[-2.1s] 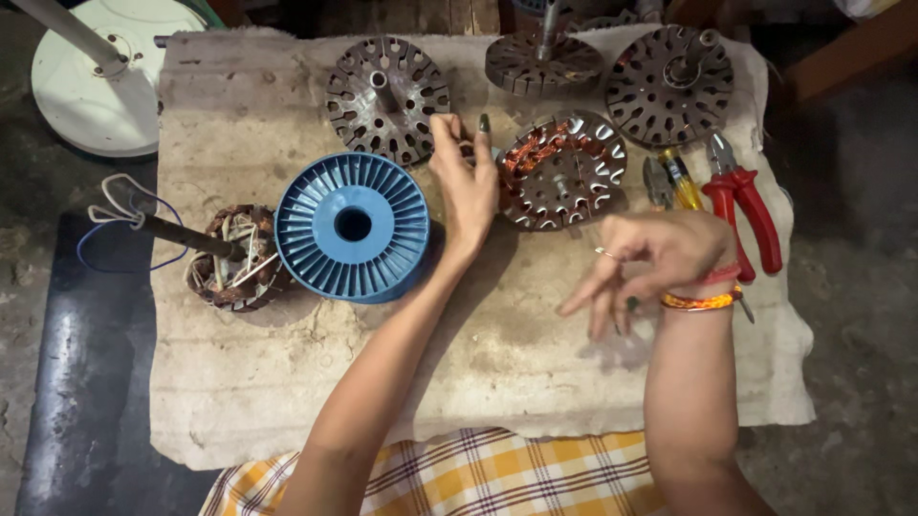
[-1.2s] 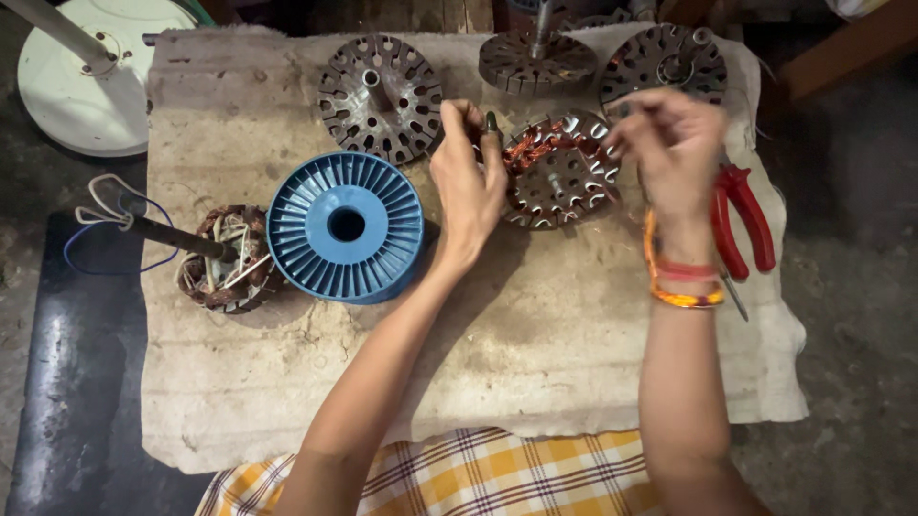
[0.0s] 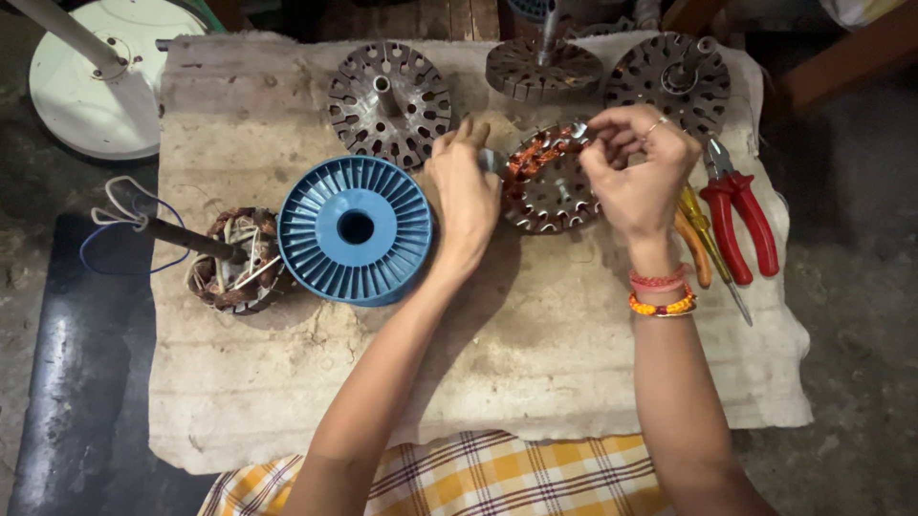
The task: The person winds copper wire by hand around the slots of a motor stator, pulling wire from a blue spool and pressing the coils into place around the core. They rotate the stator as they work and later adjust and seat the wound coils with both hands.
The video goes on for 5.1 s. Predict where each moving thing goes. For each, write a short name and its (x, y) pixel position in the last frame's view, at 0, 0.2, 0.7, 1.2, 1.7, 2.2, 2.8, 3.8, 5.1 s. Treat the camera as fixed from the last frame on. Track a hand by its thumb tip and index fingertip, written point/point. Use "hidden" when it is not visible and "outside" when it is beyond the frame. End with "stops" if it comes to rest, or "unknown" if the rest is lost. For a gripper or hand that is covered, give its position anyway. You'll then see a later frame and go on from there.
left hand: (470, 162)/(477, 117) (477, 148)/(475, 137) (484, 127)/(470, 125) (477, 147)/(467, 128) (547, 166)/(541, 109) (539, 164)/(546, 111) (538, 174)/(557, 105) (543, 159)/(553, 106) (541, 154)/(551, 107)
right hand: (599, 135)/(592, 123) (607, 133)/(604, 121) (598, 136)/(594, 126) (598, 135)/(594, 127) (598, 135)/(594, 123) (590, 126)/(591, 105) (582, 121)/(587, 106) (666, 119)/(671, 98) (603, 127)/(596, 105)

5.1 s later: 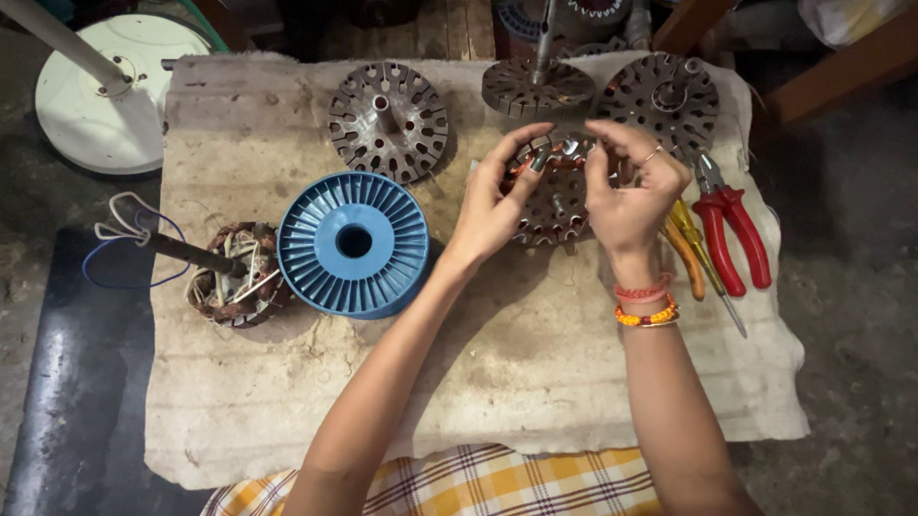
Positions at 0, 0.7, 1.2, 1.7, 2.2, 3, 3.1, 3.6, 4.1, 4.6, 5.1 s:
left hand: (537, 169)/(546, 124) (533, 172)/(550, 125) (534, 171)/(551, 124) (530, 168)/(551, 125) (527, 165)/(544, 127) (529, 169)/(550, 126) (529, 169)/(550, 126) (528, 169)/(547, 127) (531, 167)/(549, 127) (530, 167)/(530, 130) (531, 169)/(528, 139)
right hand: (597, 143)/(589, 122) (583, 145)/(577, 109) (590, 147)/(580, 115) (583, 148)/(575, 99) (583, 147)/(590, 89) (596, 148)/(631, 73) (613, 145)/(637, 73) (586, 145)/(577, 95) (595, 139)/(624, 77) (576, 150)/(586, 90) (579, 146)/(585, 92)

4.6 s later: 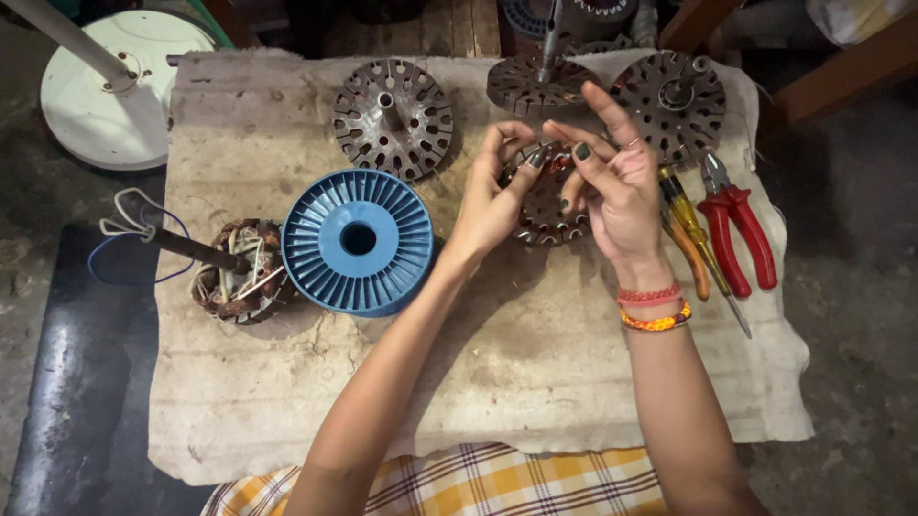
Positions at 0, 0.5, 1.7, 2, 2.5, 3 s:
left hand: (535, 165)/(535, 128) (535, 168)/(533, 137) (538, 165)/(553, 127) (538, 165)/(553, 126) (536, 168)/(555, 124) (539, 167)/(560, 119)
right hand: (581, 149)/(592, 88) (585, 145)/(591, 90) (668, 143)/(683, 94) (605, 141)/(601, 108) (601, 133)/(609, 102) (588, 134)/(593, 109)

